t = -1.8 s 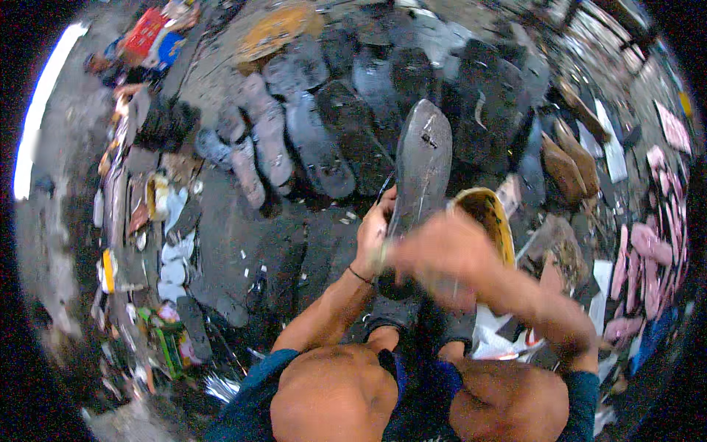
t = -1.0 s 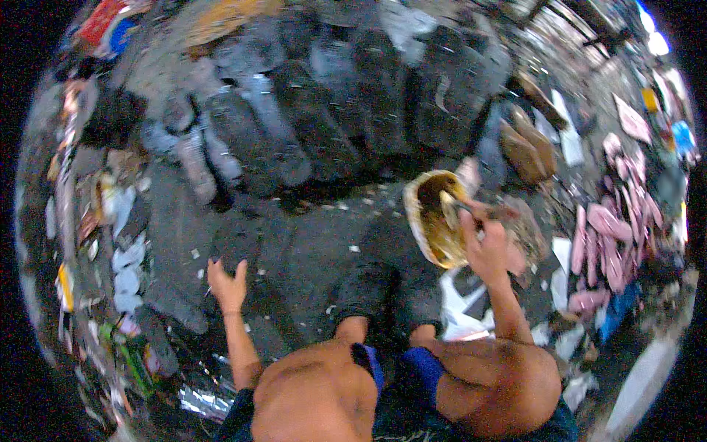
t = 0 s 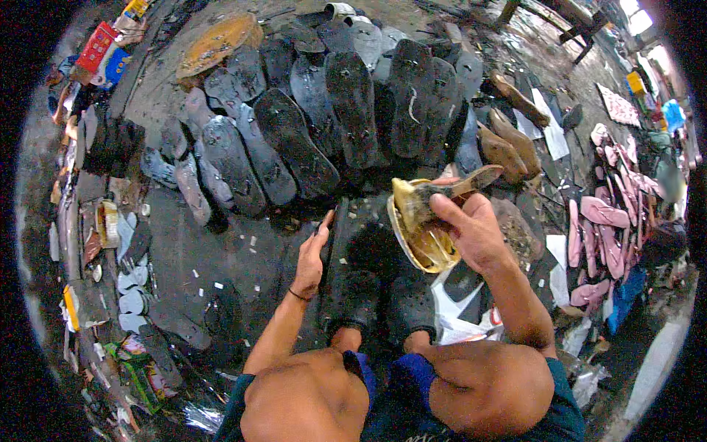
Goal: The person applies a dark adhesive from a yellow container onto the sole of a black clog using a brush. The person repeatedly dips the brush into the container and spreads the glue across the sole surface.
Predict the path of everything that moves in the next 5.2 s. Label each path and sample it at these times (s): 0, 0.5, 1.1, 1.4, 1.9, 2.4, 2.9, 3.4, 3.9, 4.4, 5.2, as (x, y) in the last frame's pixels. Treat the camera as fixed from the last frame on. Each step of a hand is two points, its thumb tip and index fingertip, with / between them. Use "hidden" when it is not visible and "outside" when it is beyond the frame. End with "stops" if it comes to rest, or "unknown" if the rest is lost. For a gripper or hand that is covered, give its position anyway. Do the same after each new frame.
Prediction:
wooden-handled glue brush: (447, 188) (411, 143) (402, 143) (356, 266) (356, 294) (467, 265) (386, 185) (394, 224) (398, 222) (377, 232) (400, 261)
black sandal sole: (335, 265) (323, 247) (324, 252) (326, 249) (296, 240) (297, 270) (349, 194) (314, 184) (331, 182) (349, 193) (315, 189)
left hand: (330, 233)/(330, 213) (302, 215)/(337, 202) (304, 224)/(337, 205) (305, 219)/(342, 208) (265, 225)/(294, 208) (269, 281)/(289, 277) (320, 203)/(350, 196) (290, 188)/(313, 177) (296, 185)/(314, 160) (306, 187)/(338, 172) (278, 168)/(322, 169)
right hand: (435, 198)/(427, 185) (392, 165)/(391, 150) (383, 165)/(383, 149) (351, 268)/(344, 251) (360, 295)/(356, 280) (460, 264)/(463, 256) (365, 212)/(366, 193) (365, 227)/(365, 207) (363, 231)/(363, 210) (363, 244)/(345, 221) (357, 288)/(347, 262)

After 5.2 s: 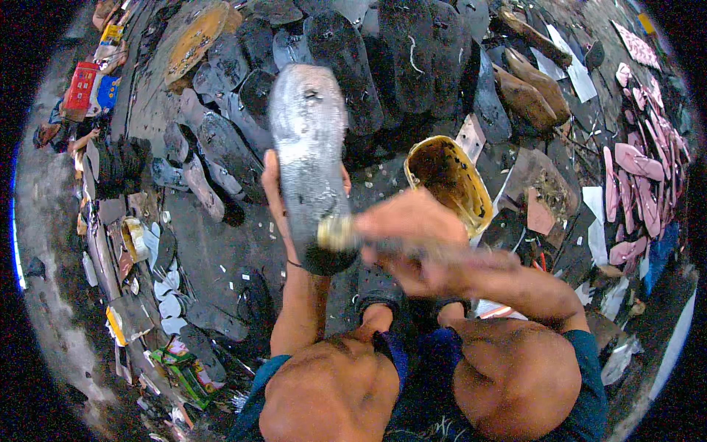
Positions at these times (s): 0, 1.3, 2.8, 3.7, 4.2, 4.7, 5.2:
wooden-handled glue brush: (414, 245) (504, 212) (451, 161) (364, 190) (391, 193) (424, 91) (453, 174)
black sandal sole: (253, 304) (253, 304) (253, 304) (329, 253) (340, 233) (345, 240) (322, 252)
left hand: (264, 156)/(315, 146) (279, 172)/(320, 158) (309, 306)/(272, 284) (311, 203)/(329, 184) (298, 203)/(327, 177) (297, 206)/(325, 180) (299, 259)/(323, 250)
right hand: (368, 279)/(349, 255) (471, 225)/(475, 207) (448, 169)/(460, 160) (361, 216)/(349, 195) (375, 213)/(371, 191) (391, 120)/(393, 103) (452, 176)/(457, 165)

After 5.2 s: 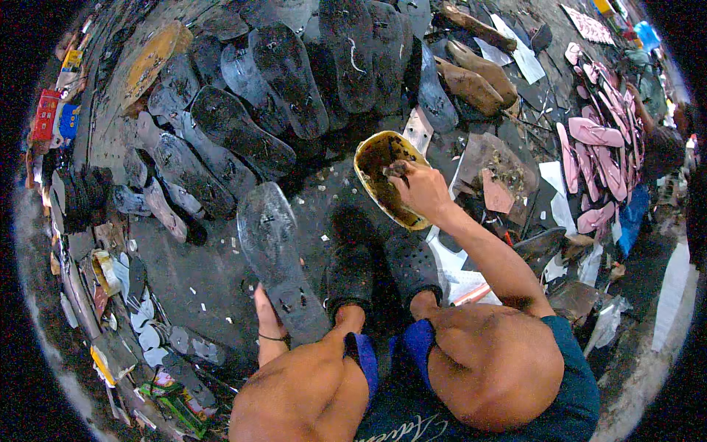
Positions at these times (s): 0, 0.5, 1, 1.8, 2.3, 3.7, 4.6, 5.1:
wooden-handled glue brush: (398, 170) (416, 189) (356, 317) (328, 284) (324, 242) (414, 156) (437, 156) (344, 101)
black sandal sole: (281, 263) (278, 216) (247, 182) (287, 176) (276, 190) hidden hidden hidden
black sandal sole: (197, 345) (197, 345) (197, 345) (197, 345) (197, 345) (197, 345) (333, 240) (336, 238)
left hand: (262, 275)/(283, 263) (257, 229)/(275, 215) (220, 201)/(247, 181) (249, 200)/(272, 181) (241, 201)/(269, 183) (244, 330)/(214, 324) (316, 230)/(312, 205) (272, 216)/(292, 186)
right hand: (397, 171)/(400, 161) (389, 222)/(385, 199) (326, 296)/(306, 290) (325, 296)/(288, 284) (316, 243)/(299, 236) (416, 163)/(425, 154) (405, 184)/(402, 171) (329, 148)/(323, 126)

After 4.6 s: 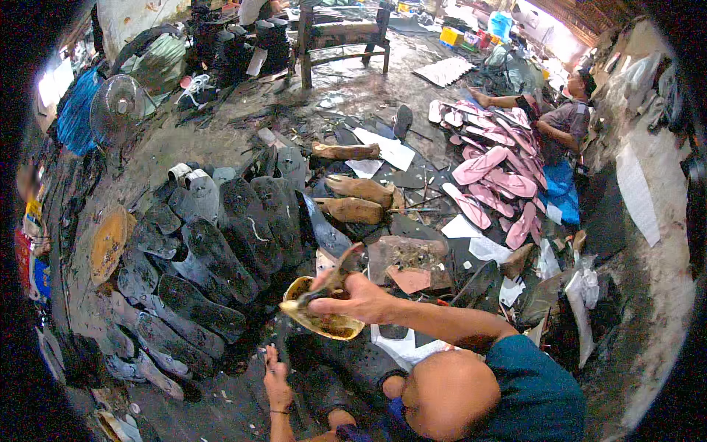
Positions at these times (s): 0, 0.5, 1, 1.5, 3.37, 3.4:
wooden-handled glue brush: (325, 282) (255, 269) (265, 253) (305, 377) (298, 418) (305, 420)
black sandal sole: (281, 359) (265, 347) (262, 345) (239, 366) (225, 318) (224, 318)
left hand: (281, 363)/(271, 346) (240, 358)/(249, 335) (241, 356)/(251, 335) (220, 377)/(225, 361) (228, 342)/(246, 329) (225, 344)/(243, 330)
right hand: (310, 309)/(308, 301) (256, 302)/(248, 290) (257, 286)/(255, 275) (307, 380)/(298, 372) (291, 399)/(264, 399) (296, 399)/(267, 398)

